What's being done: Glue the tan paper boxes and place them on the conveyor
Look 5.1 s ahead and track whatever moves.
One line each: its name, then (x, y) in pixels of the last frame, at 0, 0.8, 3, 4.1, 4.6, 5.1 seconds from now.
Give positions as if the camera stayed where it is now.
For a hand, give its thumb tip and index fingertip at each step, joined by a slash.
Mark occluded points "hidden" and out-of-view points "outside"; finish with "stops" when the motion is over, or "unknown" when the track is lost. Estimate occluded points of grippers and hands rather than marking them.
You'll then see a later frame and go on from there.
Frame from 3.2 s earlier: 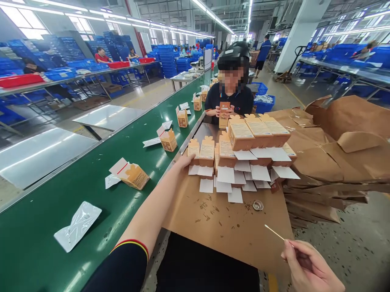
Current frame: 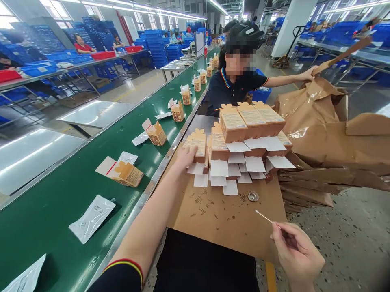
thin glue swab: (266, 217) (216, 217) (270, 218) (210, 219) (227, 219) (230, 222)
tan paper box: (195, 152) (186, 192) (168, 127) stops
tan paper box: (186, 147) (186, 147) (178, 145) (189, 195) (195, 207) (173, 204)
right hand: (273, 222)/(272, 227) (224, 218)/(221, 223) (277, 224)/(276, 228) (214, 219)/(211, 224) (233, 221)/(231, 228) (238, 227)/(237, 233)

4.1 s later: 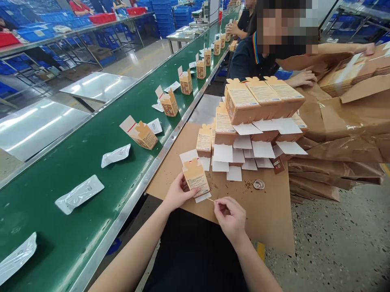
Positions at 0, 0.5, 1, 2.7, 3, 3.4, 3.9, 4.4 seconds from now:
thin glue swab: (214, 201) (231, 204) (235, 207) (266, 203) (268, 189) (263, 192) (210, 193) (228, 208)
tan paper box: (196, 176) (200, 190) (179, 183) (140, 140) stops
tan paper box: (204, 140) (204, 140) (204, 140) (204, 140) (198, 142) (191, 167) (192, 170) (195, 182)
left hand: (201, 189)/(195, 175) (202, 200)/(197, 182) (190, 193)/(181, 177) (188, 142)/(186, 142) (198, 142)/(195, 144) (197, 176)/(189, 166) (200, 183)/(190, 169) (203, 194)/(192, 177)
right hand: (218, 202)/(214, 206) (237, 206)/(234, 212) (242, 212)/(240, 217) (275, 208)/(273, 213) (272, 190)/(268, 194) (264, 196)/(262, 200) (212, 194)/(208, 200) (235, 210)/(232, 216)

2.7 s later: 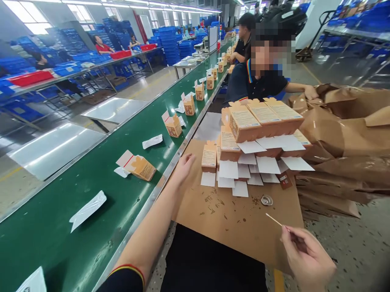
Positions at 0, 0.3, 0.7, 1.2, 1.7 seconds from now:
thin glue swab: (275, 221) (275, 205) (270, 208) (216, 210) (235, 226)
tan paper box: (209, 157) (202, 158) (196, 183) (197, 186) (201, 199)
left hand: (192, 158)/(190, 158) (202, 158)/(200, 159) (203, 193)/(194, 182) (205, 199)/(195, 185) (209, 211)/(197, 193)
right hand: (284, 226)/(283, 231) (280, 205)/(276, 210) (272, 212)/(270, 217) (218, 212)/(215, 218) (243, 229)/(240, 235)

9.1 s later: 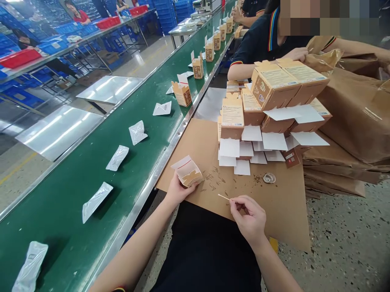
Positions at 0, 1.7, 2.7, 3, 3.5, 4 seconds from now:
thin glue swab: (225, 197) hidden (252, 186) (207, 184) (228, 188) (229, 192)
tan paper box: (188, 173) (154, 115) stops
tan paper box: (232, 117) (224, 109) (186, 159) (186, 159) (192, 166) (194, 170)
left hand: (198, 184)/(188, 169) (222, 109)/(215, 102) (192, 169)/(184, 161) (195, 168)/(187, 160) (202, 179)/(187, 166) (200, 180)/(187, 167)

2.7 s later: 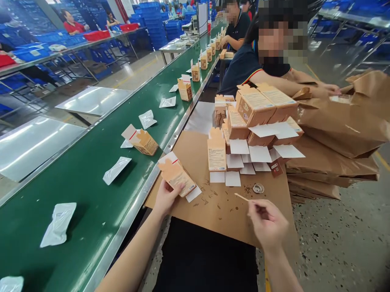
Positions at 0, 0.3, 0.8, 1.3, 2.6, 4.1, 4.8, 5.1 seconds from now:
thin glue swab: (243, 198) (199, 199) (220, 202) (221, 206) (266, 217) (231, 205) (237, 214) (233, 208)
tan paper box: (177, 175) (177, 175) (183, 182) (186, 186) (181, 103) stops
tan paper box: (216, 152) (216, 152) (216, 152) (216, 152) (216, 151) (200, 184) (154, 181) (118, 180)
left hand: (183, 184)/(175, 175) (187, 183)/(178, 174) (194, 194)/(178, 180) (191, 195)/(178, 182) (221, 156)/(211, 150) (209, 198)/(196, 182) (170, 182)/(149, 177) (139, 182)/(115, 181)
right hand: (248, 201)/(246, 204) (202, 199)/(199, 205) (226, 203)/(223, 208) (229, 208)/(227, 214) (275, 225)/(272, 230) (237, 207)/(234, 213) (245, 216)/(243, 221) (241, 212)/(241, 217)

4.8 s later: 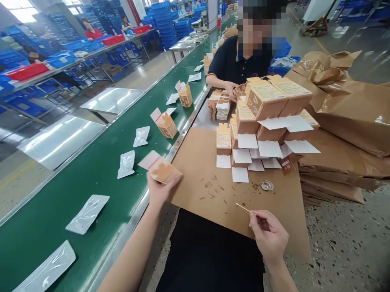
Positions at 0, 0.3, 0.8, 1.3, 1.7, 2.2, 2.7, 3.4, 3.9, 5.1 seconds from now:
thin glue swab: (244, 208) (240, 202) (258, 204) (277, 193) (274, 189) (227, 194) (246, 200) (255, 208) (255, 198) (302, 195)
tan paper box: (163, 172) (132, 170) (168, 126) stops
tan paper box: (224, 139) (224, 139) (224, 139) (214, 152) (205, 166) (213, 165) (217, 173) (189, 170) (137, 160) (155, 141)
left hand: (178, 175)/(160, 170) (150, 174)/(129, 172) (171, 162)/(165, 159) unknown
right hand: (251, 211)/(249, 216) (247, 207)/(247, 211) (267, 210)/(265, 216) (285, 198)/(280, 202) (277, 191)/(274, 195) (230, 194)/(227, 199) (253, 203)/(250, 208) (263, 212)/(260, 217) (263, 204)/(262, 209) (316, 202)/(305, 205)

